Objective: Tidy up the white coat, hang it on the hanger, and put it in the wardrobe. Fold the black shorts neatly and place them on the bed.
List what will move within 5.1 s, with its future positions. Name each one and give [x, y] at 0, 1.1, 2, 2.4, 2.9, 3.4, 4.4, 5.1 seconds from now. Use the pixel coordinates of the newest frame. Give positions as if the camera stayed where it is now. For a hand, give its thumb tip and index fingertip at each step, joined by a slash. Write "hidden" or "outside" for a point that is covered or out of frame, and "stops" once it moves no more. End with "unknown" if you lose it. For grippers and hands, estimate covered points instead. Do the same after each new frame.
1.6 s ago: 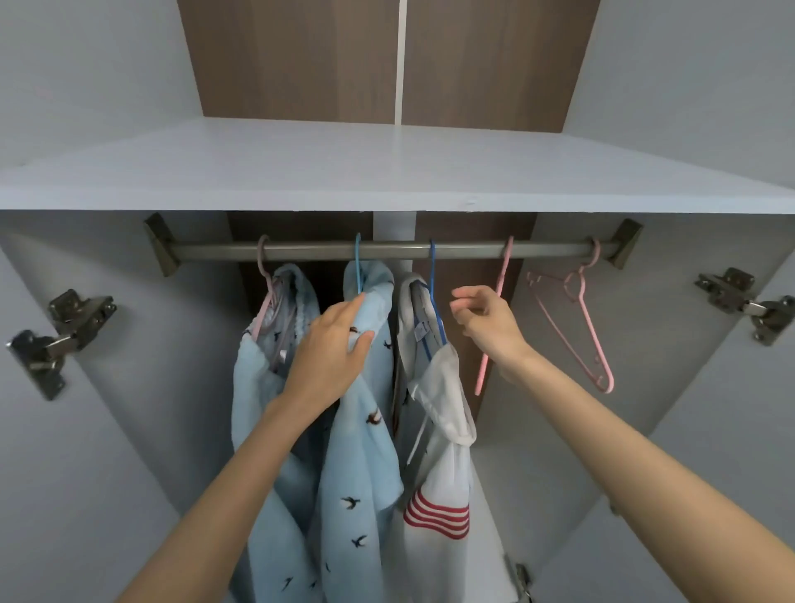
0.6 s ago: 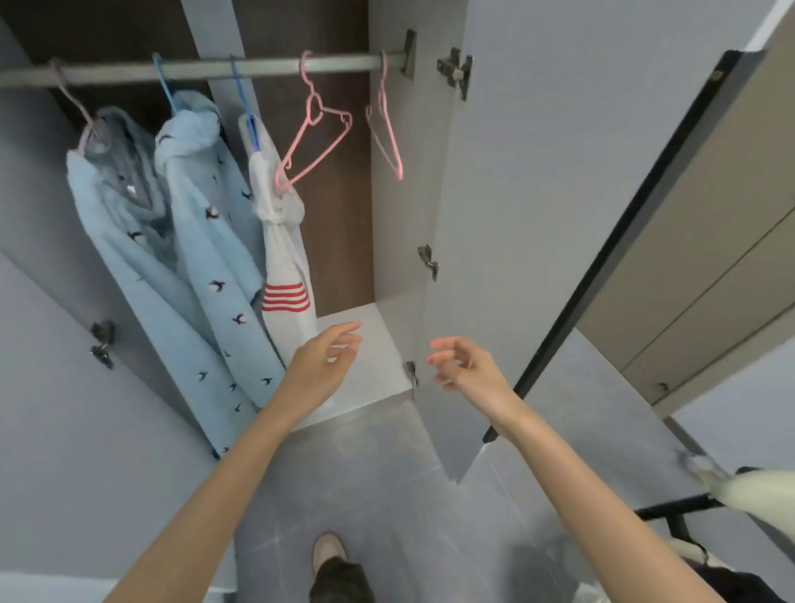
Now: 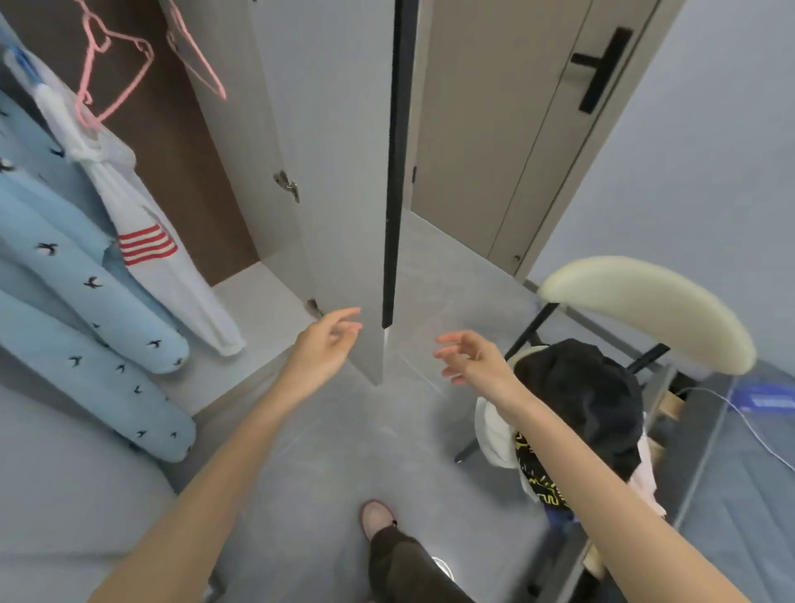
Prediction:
black shorts with yellow print: [581, 410] [581, 410] [637, 390] [684, 366] [466, 416] [337, 417] [378, 358] [276, 428]
left hand: [352, 330]/[360, 313] [591, 357]/[587, 346] [575, 350]/[572, 334] [570, 337]/[534, 291] [414, 285]/[416, 278] [365, 216]/[374, 212] [240, 202]/[285, 180] [122, 206]/[181, 164]
right hand: [446, 352]/[439, 344] [657, 403]/[662, 388] [663, 355]/[654, 343] [754, 247]/[754, 241] [511, 286]/[500, 277] [374, 273]/[359, 264] [460, 240]/[445, 239] [303, 395]/[300, 323]

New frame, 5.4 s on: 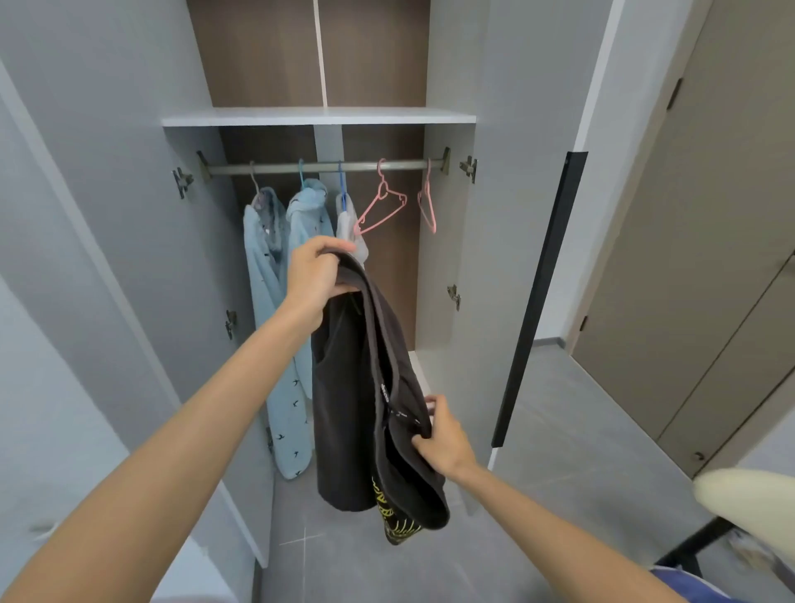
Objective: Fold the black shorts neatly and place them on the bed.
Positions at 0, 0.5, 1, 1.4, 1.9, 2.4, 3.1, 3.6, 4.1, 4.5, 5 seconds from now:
black shorts with yellow print: [369, 400] [357, 389] [344, 404] [358, 411] [387, 418] [399, 437] [403, 455] [398, 435] [408, 419] [429, 468] [408, 458]
left hand: [325, 268]/[355, 249] [336, 257]/[359, 240] [244, 259]/[256, 231] [218, 329]/[232, 311] [253, 356]/[278, 335] [279, 375]/[286, 356] [282, 373]/[286, 352] [280, 356]/[285, 350] [396, 338]/[393, 323] [414, 347]/[427, 325] [415, 354]/[431, 346]
right hand: [414, 436]/[419, 403] [397, 407]/[421, 368] [455, 381]/[448, 376] [488, 328]/[493, 316] [500, 335]/[492, 333] [519, 364]/[508, 358] [517, 373]/[509, 371] [514, 350]/[509, 347] [433, 327]/[421, 323] [433, 336]/[430, 336] [427, 355]/[444, 335]

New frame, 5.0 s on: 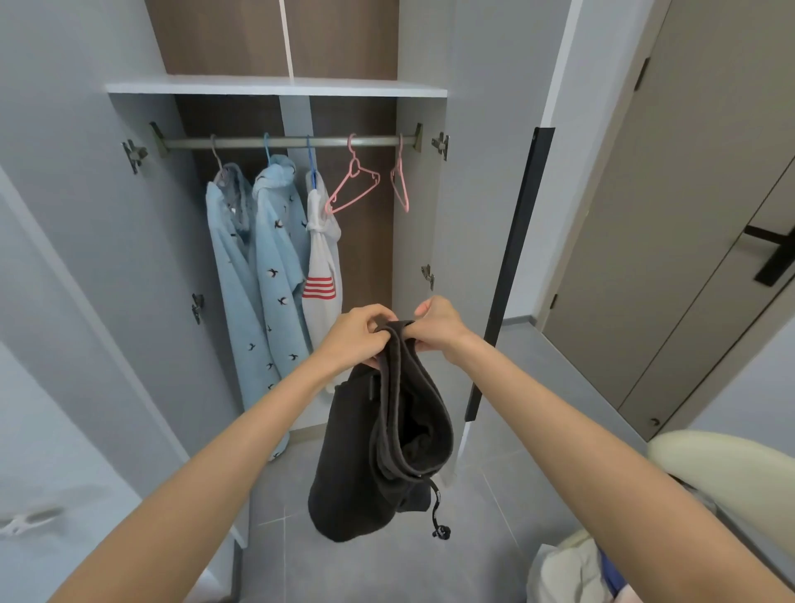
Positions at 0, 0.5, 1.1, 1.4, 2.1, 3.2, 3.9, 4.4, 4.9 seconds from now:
black shorts with yellow print: [379, 433] [365, 421] [383, 418] [423, 450] outside hidden outside outside outside
left hand: [385, 331]/[400, 323] [338, 321]/[345, 310] [313, 320]/[314, 312] [367, 351]/[369, 347] [762, 481]/[756, 502] outside outside outside outside
right hand: [397, 333]/[414, 313] [368, 385]/[379, 358] [397, 337]/[408, 323] [451, 397]/[462, 378] outside unknown

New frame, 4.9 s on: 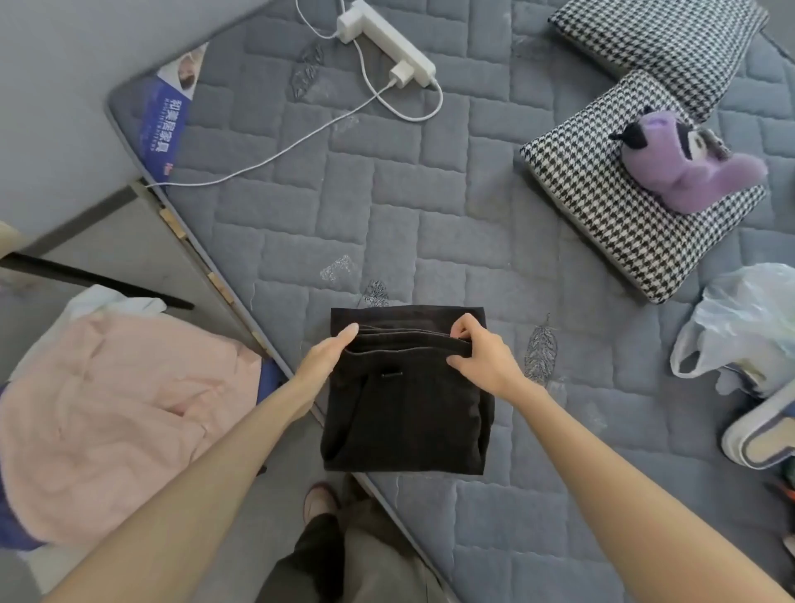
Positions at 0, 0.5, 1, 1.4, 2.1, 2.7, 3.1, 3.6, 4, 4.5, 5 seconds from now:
black shorts with yellow print: [407, 390] [405, 424] [407, 465] [407, 425] [408, 421] [407, 426] [407, 416] [407, 447] [411, 440] [412, 409] [407, 403]
left hand: [357, 326]/[350, 337] [368, 435]/[365, 408] [367, 549]/[353, 506] [361, 450]/[352, 444] [349, 467]/[338, 454] [386, 524]/[390, 469] [362, 501]/[382, 461] [348, 525]/[382, 490] [336, 439]/[358, 417] [345, 360]/[331, 354] [337, 368]/[327, 366]
right hand: [451, 357]/[454, 338] [448, 437]/[462, 417] [439, 558]/[455, 536] [443, 449]/[474, 423] [473, 482]/[478, 493] [426, 517]/[420, 471] [443, 505]/[422, 458] [458, 529]/[419, 491] [478, 448]/[449, 426] [472, 380]/[486, 356] [480, 386]/[481, 394]

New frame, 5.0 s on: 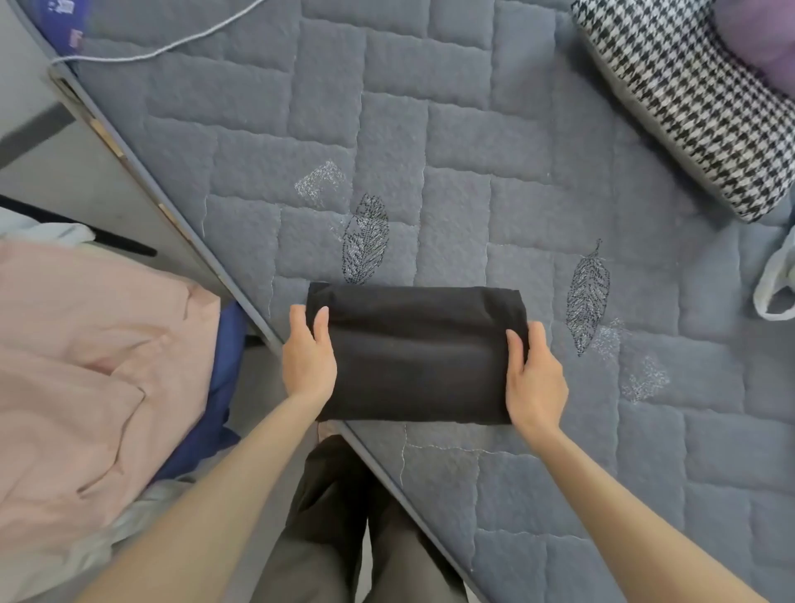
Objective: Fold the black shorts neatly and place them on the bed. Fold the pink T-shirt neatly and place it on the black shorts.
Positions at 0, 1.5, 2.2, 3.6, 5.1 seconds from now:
black shorts with yellow print: [416, 354] [411, 363] [415, 362] [340, 171] [310, 161]
left hand: [320, 309]/[307, 308] [476, 426]/[483, 394] [431, 346]/[440, 305] [234, 161]/[196, 129] outside
right hand: [515, 331]/[516, 341] [512, 353]/[492, 327] [530, 366]/[542, 325] [398, 111]/[419, 60] outside

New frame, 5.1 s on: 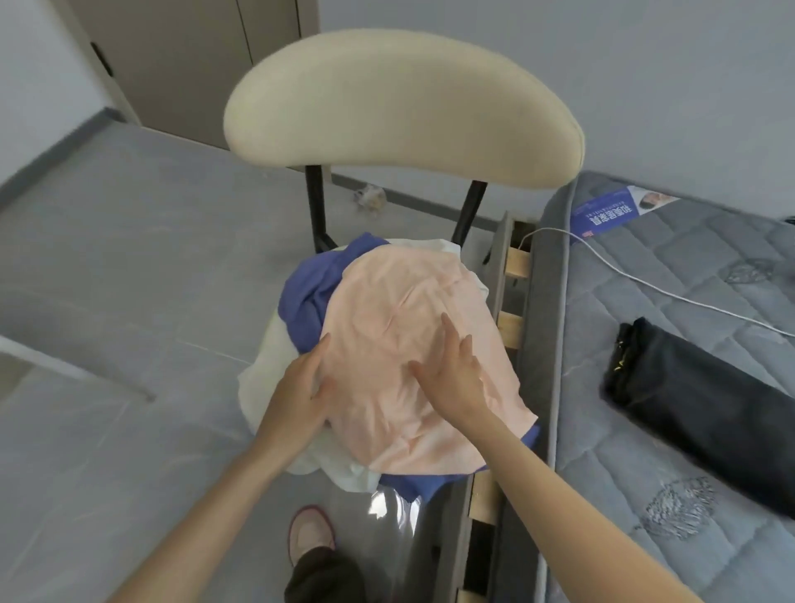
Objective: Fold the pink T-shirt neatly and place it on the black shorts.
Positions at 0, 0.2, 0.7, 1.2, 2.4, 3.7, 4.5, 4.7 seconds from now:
pink T-shirt: [416, 354] [412, 349] [421, 354] [482, 421] [779, 598] outside [609, 558] [553, 594]
left hand: [332, 374]/[331, 330] [348, 376]/[330, 337] [351, 393]/[349, 391] [456, 482]/[449, 461] unknown
right hand: [412, 358]/[445, 316] [423, 358]/[456, 322] [489, 368]/[481, 390] [750, 519]/[714, 530] unknown

